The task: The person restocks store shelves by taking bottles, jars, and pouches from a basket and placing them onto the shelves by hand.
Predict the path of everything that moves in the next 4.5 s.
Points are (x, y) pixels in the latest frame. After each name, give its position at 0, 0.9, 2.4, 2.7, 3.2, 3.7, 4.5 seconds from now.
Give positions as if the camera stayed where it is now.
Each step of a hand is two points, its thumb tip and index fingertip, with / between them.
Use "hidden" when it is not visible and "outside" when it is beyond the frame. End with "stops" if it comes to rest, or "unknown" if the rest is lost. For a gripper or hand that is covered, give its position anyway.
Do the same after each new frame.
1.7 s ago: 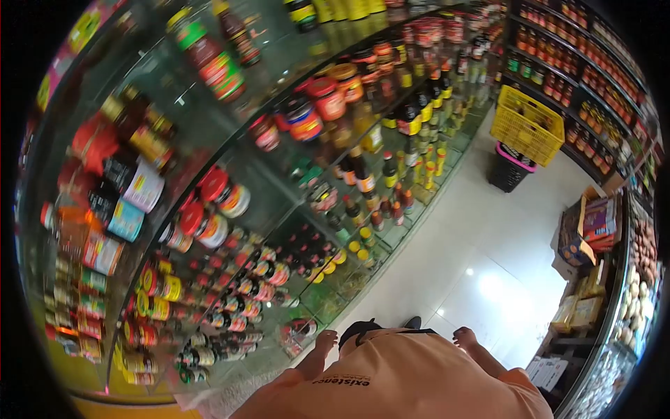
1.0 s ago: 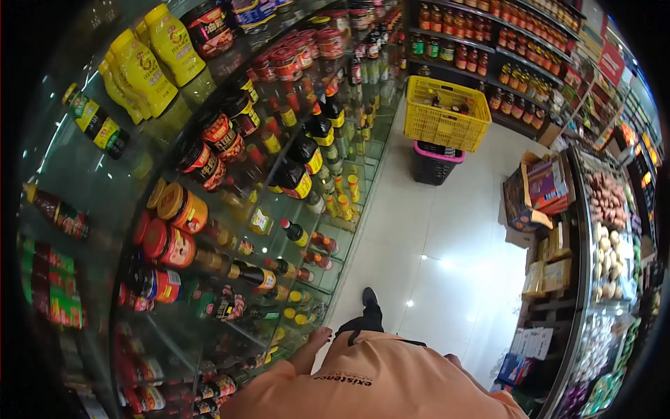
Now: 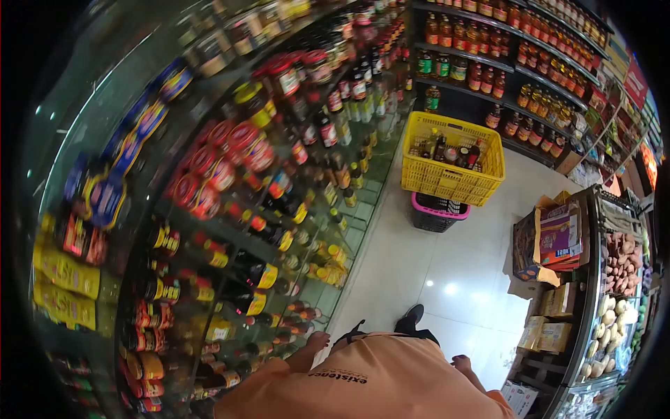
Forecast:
green-topped spouted sauce pouch: hidden hidden (462, 137) (453, 132) (437, 166) (434, 177) (414, 167)
tall dark bottle with gold cap and red label: hidden (439, 148) (439, 148) (439, 148) (439, 149) (440, 150) (449, 123)
left hand: (330, 337)/(330, 338) (374, 259)/(373, 264) (438, 203)/(431, 206) (456, 138)/(446, 132) (436, 164)/(432, 168) (427, 175)/(427, 179) (404, 168)/(403, 169)
right hand: (453, 358)/(453, 357) (488, 253)/(487, 254) (463, 140)/(463, 138) (459, 129)/(454, 128) (448, 138)/(441, 134) (444, 135)/(443, 136) (448, 87)/(447, 90)

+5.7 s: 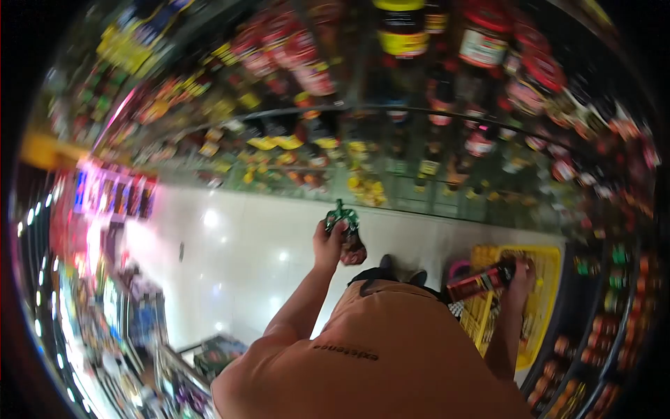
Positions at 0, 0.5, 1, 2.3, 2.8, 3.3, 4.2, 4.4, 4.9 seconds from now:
green-topped spouted sauce pouch: (347, 230) (228, 196) (184, 171) hidden hidden hidden hidden hidden hidden
tall dark bottle with gold cap and red label: (479, 283) (462, 297) (416, 282) (396, 292) (392, 350) outside outside outside outside
left hand: (342, 222)/(339, 226) (212, 191)/(215, 193) (173, 171)/(174, 168) (251, 208)/(255, 210) (315, 214)/(318, 214) (367, 287)/(367, 286) (525, 356)/(535, 346) (522, 349)/(526, 338) (527, 356)/(527, 349)
right hand: (522, 257)/(522, 255) (477, 275)/(483, 274) (437, 252)/(439, 252) (432, 274)/(433, 274) (427, 343)/(429, 345) outside outside outside outside

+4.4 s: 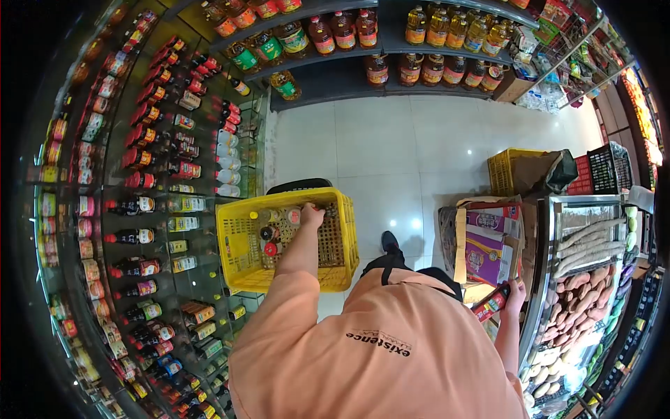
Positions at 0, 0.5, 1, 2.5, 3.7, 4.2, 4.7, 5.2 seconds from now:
tall dark bottle with gold cap and red label: (491, 304) (493, 191) (452, 104) (292, 30) (251, 14) (263, 8) (228, 17) (181, 71)
dark sauce bottle with red cap: (318, 212) (320, 216) (265, 222) (206, 84) (198, 72) (203, 69) hidden hidden
left hand: (323, 211)/(313, 207) (316, 216)/(309, 219) (227, 224)/(230, 228) (184, 82)/(188, 84) (186, 68)/(185, 71) (198, 68)/(196, 71) (248, 133)/(253, 134) (277, 174)/(279, 170)
right hand: (511, 279)/(512, 280) (497, 154)/(499, 155) (433, 78)/(435, 79) (274, 30)/(274, 27) (246, 15)/(252, 11) (260, 6)/(265, 2) (224, 13)/(228, 10) (186, 73)/(179, 69)

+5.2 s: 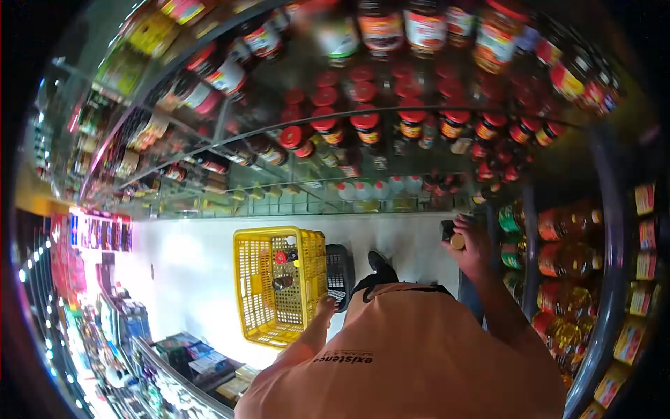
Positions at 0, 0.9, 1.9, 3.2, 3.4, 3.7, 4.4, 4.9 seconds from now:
tall dark bottle with gold cap and red label: (452, 235) (399, 172) hidden hidden hidden hidden hidden hidden
clear bottle with yellow cap: (291, 256) (291, 256) (291, 256) (289, 254) (321, 237) (326, 199) hidden hidden
left hand: (332, 297)/(336, 300) (316, 319)/(314, 316) (283, 277)/(274, 268) (270, 251)/(265, 247) (289, 250)/(276, 230) (279, 281)/(276, 276) (281, 303)/(278, 301) (288, 263)/(280, 247)
right hand: (445, 244)/(457, 231) (401, 168)/(409, 162) (390, 169)/(393, 162) (273, 266)/(273, 249) (302, 248)/(302, 232) (316, 209)/(317, 194) (313, 180)/(319, 174) (314, 167)/(316, 159)

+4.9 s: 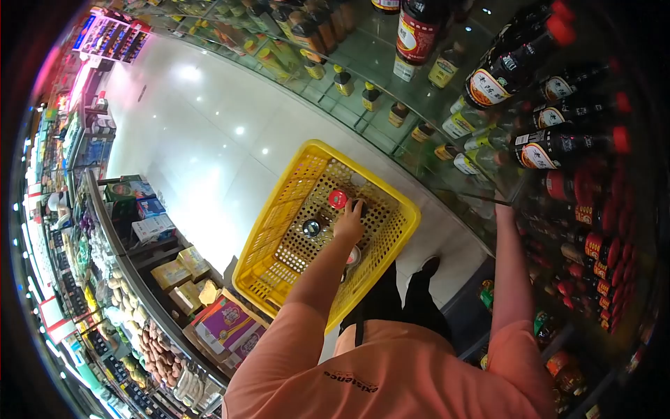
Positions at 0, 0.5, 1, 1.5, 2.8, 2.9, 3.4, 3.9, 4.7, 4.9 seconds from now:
orange-labelled jar with black lid: (357, 207) (364, 216) (392, 248) (436, 262) (515, 351) (522, 350) (521, 367) (457, 404) (356, 404) (320, 397)
chili sauce jar with red lid: (338, 200) (338, 200) (338, 200) (340, 197) (502, 354) (509, 365) (437, 391) (335, 405) (275, 412) (247, 405)
left hand: (359, 229)/(360, 200) (370, 223)/(355, 204) (375, 232)/(371, 221) (351, 207)/(335, 190) (513, 383)/(525, 344) (518, 394)/(531, 358) (423, 418)/(456, 394) outside/(345, 416) outside/(268, 415) (228, 412)/(237, 407)
right hand: (499, 167)/(507, 160) (460, 239)/(468, 226) (388, 264)/(394, 226) (454, 251)/(429, 228) (545, 375)/(536, 359) (553, 371)/(545, 353) (549, 396)/(544, 383) outside outside outside/(300, 412)

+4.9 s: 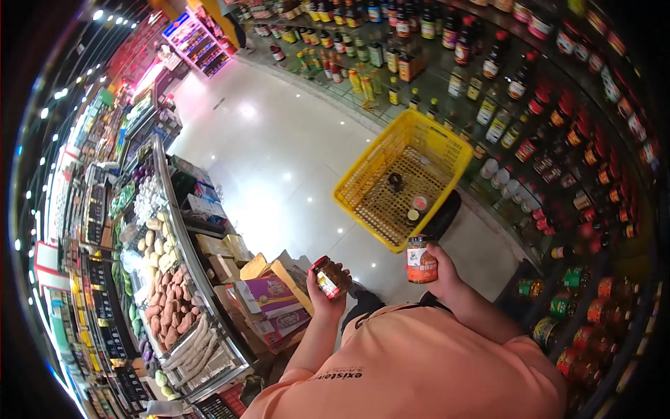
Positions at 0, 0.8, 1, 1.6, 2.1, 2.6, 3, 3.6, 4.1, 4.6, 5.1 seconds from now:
orange-labelled jar with black lid: (422, 260) (269, 193) (280, 139) (327, 69) (314, 38) (350, 25) outside outside stops
chili sauce jar with red lid: (331, 278) (219, 260) (209, 234) (226, 146) (228, 98) (256, 63) (292, 43) outside outside stops
left hand: (308, 270)/(326, 261) (201, 256)/(210, 248) (193, 228)/(203, 220) (214, 135)/(226, 133) (221, 89)/(229, 88) (252, 54)/(257, 54) (284, 31)/(296, 32) outside outside outside (356, 80)/(361, 78)
right hand: (429, 245)/(417, 240) (263, 177)/(257, 182) (278, 123)/(270, 128) (331, 55)/(324, 55) (311, 26)/(314, 24) (341, 12)/(352, 14) outside outside outside (448, 40)/(462, 44) (390, 157)/(406, 168)

